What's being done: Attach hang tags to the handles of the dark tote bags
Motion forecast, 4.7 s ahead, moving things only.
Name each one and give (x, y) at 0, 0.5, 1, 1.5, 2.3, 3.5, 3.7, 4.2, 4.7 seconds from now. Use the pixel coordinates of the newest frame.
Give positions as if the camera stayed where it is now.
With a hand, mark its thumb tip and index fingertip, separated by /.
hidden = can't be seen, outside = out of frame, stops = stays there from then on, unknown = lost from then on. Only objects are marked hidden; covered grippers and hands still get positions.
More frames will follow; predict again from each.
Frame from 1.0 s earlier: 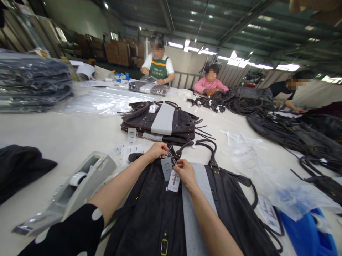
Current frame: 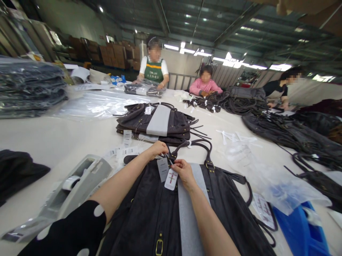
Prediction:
white and grey hang tags: (168, 174) (168, 172) (164, 177) (164, 177) (162, 175) (160, 185) (160, 193) (158, 190) (162, 197)
left hand: (168, 153)/(168, 153) (170, 155)/(171, 156) (164, 170)/(164, 170) (163, 184)/(164, 178) (162, 186)/(161, 177) (152, 201)/(155, 203) (151, 204)/(155, 204) (157, 180)/(158, 184) (157, 187)/(152, 187)
right hand: (171, 166)/(174, 162) (172, 168)/(175, 163) (166, 175)/(166, 173) (163, 172)/(166, 170) (164, 171)/(165, 170) (171, 170)/(170, 164) (168, 180)/(169, 172) (161, 182)/(162, 181) (172, 191)/(171, 184)

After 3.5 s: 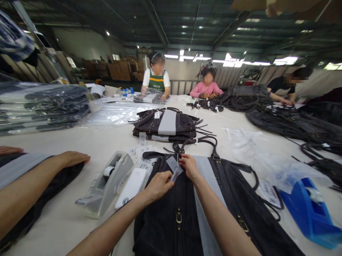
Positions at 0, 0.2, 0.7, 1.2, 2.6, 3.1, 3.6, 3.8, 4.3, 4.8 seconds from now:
dark tote bag with paper band: (198, 203) (198, 203) (198, 203) (198, 203) (208, 215) (212, 214) (217, 161) (194, 102) (169, 116) (176, 115)
white and grey hang tags: (174, 169) (175, 176) (173, 176) (177, 178) (178, 181) stops
left hand: (170, 182)/(172, 184) (168, 185)/(172, 185) (171, 170)/(172, 173) (171, 174)/(168, 174) (161, 215)/(159, 208) (156, 231)/(159, 216) (148, 152)/(142, 144) (138, 95)/(131, 94) (147, 125)/(145, 121) (176, 151)/(177, 140)
right hand: (182, 160)/(180, 156) (180, 169)/(180, 163) (174, 171)/(175, 171) (185, 175)/(183, 171) (276, 228)/(267, 232) (289, 247)/(271, 234) (314, 177)/(308, 167) (256, 100)/(259, 91) (191, 131)/(191, 124) (232, 197)/(226, 188)

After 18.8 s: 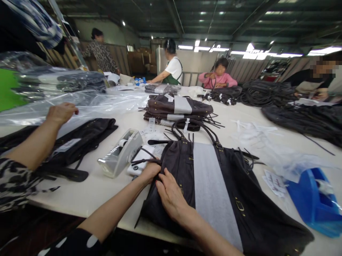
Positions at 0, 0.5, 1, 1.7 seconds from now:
dark tote bag with paper band: (211, 192) (206, 190) (195, 187) (194, 187)
left hand: (162, 169)/(163, 166) (161, 171)/(161, 169) (160, 181)/(158, 176) (159, 188)/(157, 174)
right hand: (159, 184)/(159, 175) (151, 209)/(157, 178) (155, 208)/(163, 179) (154, 208)/(162, 182)

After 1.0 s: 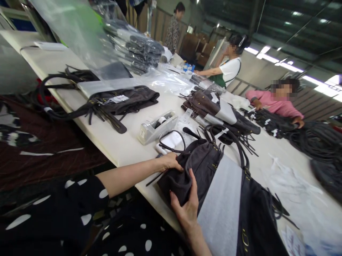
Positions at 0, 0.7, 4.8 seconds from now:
dark tote bag with paper band: (222, 199) (221, 198) (227, 205)
left hand: (184, 171)/(182, 165) (180, 177)/(180, 162) (172, 180)/(182, 177)
right hand: (175, 191)/(192, 172) (175, 191)/(192, 175) outside

